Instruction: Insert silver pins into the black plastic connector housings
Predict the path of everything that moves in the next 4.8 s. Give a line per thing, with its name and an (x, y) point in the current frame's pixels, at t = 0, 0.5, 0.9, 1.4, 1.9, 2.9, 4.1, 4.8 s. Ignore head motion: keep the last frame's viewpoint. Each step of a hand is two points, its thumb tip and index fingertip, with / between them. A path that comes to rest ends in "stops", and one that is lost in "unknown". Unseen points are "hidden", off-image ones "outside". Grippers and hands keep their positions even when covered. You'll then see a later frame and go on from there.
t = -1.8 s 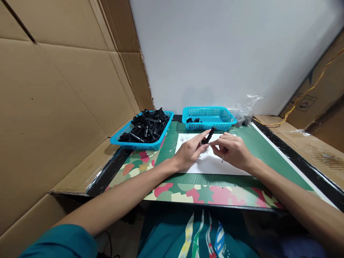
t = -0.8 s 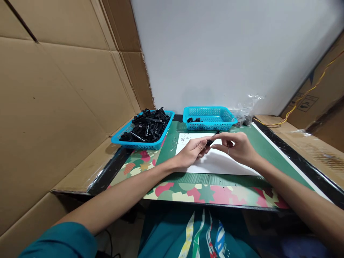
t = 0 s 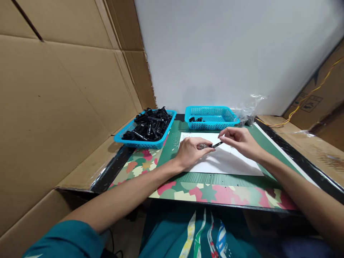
black plastic connector housing: (215, 145) (218, 152) (215, 154) (213, 154) (213, 154) hidden hidden hidden
thin metal pick tool: (224, 136) (228, 139) (220, 140) (217, 140) (219, 141) (231, 129) (235, 126) (235, 145)
left hand: (215, 149)/(213, 145) (215, 156)/(214, 152) (215, 157)/(215, 153) (216, 157)/(216, 155) (216, 156)/(216, 156) (190, 111)/(188, 112) (157, 123)/(161, 115) (192, 113)/(189, 116)
right hand: (220, 138)/(220, 141) (226, 129)/(226, 143) (217, 143)/(218, 147) (213, 147)/(217, 152) (215, 149)/(217, 154) (226, 131)/(226, 133) (232, 131)/(233, 131) (229, 152)/(232, 154)

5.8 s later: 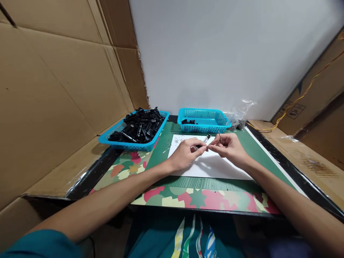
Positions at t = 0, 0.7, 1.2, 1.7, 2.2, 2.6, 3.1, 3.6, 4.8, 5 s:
black plastic connector housing: (205, 140) (207, 152) stops
thin metal pick tool: (220, 138) (221, 139) (216, 141) (216, 142) (221, 140) (216, 143) (218, 143) (219, 142) (213, 148) (213, 149)
left hand: (208, 147)/(208, 151) (209, 155)/(211, 151) (209, 155)/(207, 163) (208, 153)/(201, 166) (209, 155)/(205, 166) (210, 156)/(210, 161) (209, 156)/(204, 166) stops
right hand: (206, 147)/(211, 148) (215, 150)/(219, 150) (214, 153)/(216, 155) (212, 152)/(215, 155) (218, 136)/(214, 144) (212, 142)/(217, 151) (209, 150)/(214, 152) (209, 147)/(215, 151) (214, 151)/(217, 156) (213, 151)/(217, 156)

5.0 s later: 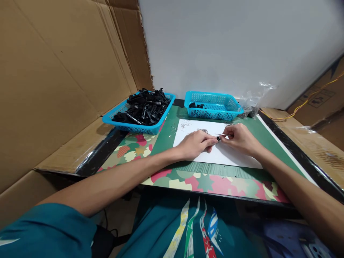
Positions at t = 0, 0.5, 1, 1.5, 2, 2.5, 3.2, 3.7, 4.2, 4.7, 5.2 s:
black plastic connector housing: (216, 139) (216, 139) (215, 139) (216, 139) (216, 139) (196, 113) (201, 118) (204, 126) (206, 125) (205, 117) (211, 118)
thin metal pick tool: (220, 135) (228, 133) (229, 126) (226, 129) (227, 129) (216, 135) hidden hidden hidden hidden (225, 138)
left hand: (218, 141)/(209, 153) (219, 143)/(210, 153) (218, 142)/(207, 154) (217, 141)/(209, 152) (218, 137)/(213, 150) (200, 113)/(199, 117) (207, 123)/(207, 128) (213, 130)/(213, 134) (211, 132)/(210, 135) (207, 123)/(210, 123) (212, 128)/(215, 120)
right hand: (221, 137)/(224, 142) (220, 134)/(227, 143) (223, 125)/(227, 139) (219, 131)/(223, 139) (219, 127)/(224, 139) (212, 135)/(212, 139) (215, 135)/(215, 138) (218, 128)/(217, 130) (216, 129)/(213, 129) (219, 131)/(216, 133) (222, 130)/(214, 131)

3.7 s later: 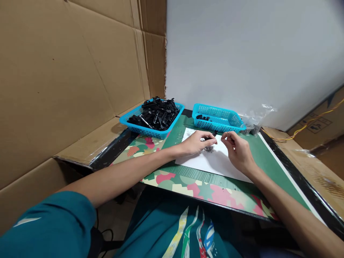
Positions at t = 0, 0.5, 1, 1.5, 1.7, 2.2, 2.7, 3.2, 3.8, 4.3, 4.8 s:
black plastic connector housing: (210, 136) (212, 136) (212, 128) (218, 130) (218, 132) (220, 132) (219, 133) (218, 135) (215, 142) (215, 145) (219, 150)
thin metal pick tool: hidden hidden hidden (229, 149) (223, 153) (221, 152) (221, 154) (222, 149) (227, 145) (224, 146) (231, 136)
left hand: (218, 141)/(217, 144) (216, 143)/(215, 145) (213, 134)/(216, 135) (217, 139)/(220, 132) (218, 141)/(221, 136) (218, 141)/(223, 138) (217, 141)/(224, 133) (220, 139)/(222, 135) (217, 137)/(218, 142) (216, 148)/(214, 145) (215, 153)/(215, 150)
right hand: (223, 140)/(222, 141) (220, 140)/(218, 140) (224, 142)/(221, 144) (226, 142)/(219, 142) (224, 143)/(218, 146) (225, 143)/(218, 146) (223, 143)/(217, 147) (223, 141)/(220, 144) (224, 142)/(219, 145) (222, 145)/(218, 148) (229, 136)/(223, 139)

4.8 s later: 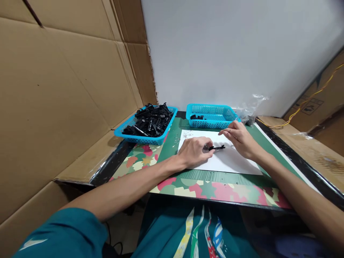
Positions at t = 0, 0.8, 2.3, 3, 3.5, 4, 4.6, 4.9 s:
black plastic connector housing: (217, 148) (213, 149) (192, 106) hidden hidden hidden hidden hidden
thin metal pick tool: (226, 132) (218, 135) (229, 127) (237, 135) (234, 139) (235, 137) (238, 133) (234, 138)
left hand: (213, 151)/(212, 148) (214, 152)/(213, 150) (193, 106)/(191, 105) (156, 116)/(149, 118) (139, 131)/(134, 130) (135, 133)/(131, 130) (152, 113)/(146, 115) (201, 116)/(198, 118)
right hand: (224, 132)/(219, 136) (214, 142)/(217, 148) (225, 130)/(226, 135) (232, 144)/(234, 146) (231, 146)/(231, 148) (231, 145)/(235, 147) (230, 137)/(233, 143) (227, 141)/(232, 146)

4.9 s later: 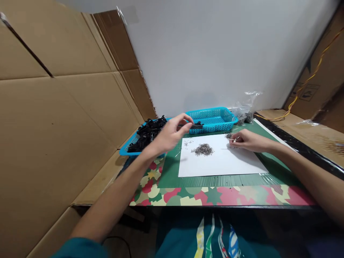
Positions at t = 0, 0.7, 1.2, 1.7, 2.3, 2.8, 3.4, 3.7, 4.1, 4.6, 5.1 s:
black plastic connector housing: (192, 125) (210, 147) (212, 150) (209, 148) (209, 150) (214, 151) (216, 154) stops
thin metal pick tool: (233, 139) (231, 140) (226, 133) (220, 140) (223, 146) (227, 139) (222, 143) (222, 146) (222, 147) (225, 147) (226, 142)
left hand: (194, 125)/(193, 126) (210, 140)/(209, 145) (216, 147)/(218, 146) (216, 146)/(217, 151) (216, 151)/(217, 153) (217, 154)/(217, 149) (219, 159)/(218, 154) (219, 159)/(219, 155) stops
right hand: (227, 143)/(234, 147) (225, 144)/(233, 147) (219, 138)/(221, 141) (213, 144)/(216, 147) (217, 149)/(218, 150) (225, 146)/(228, 149) (224, 149)/(225, 152) (224, 150)/(227, 153) (224, 151)/(227, 153) (219, 151)/(232, 154) (224, 133)/(223, 142)

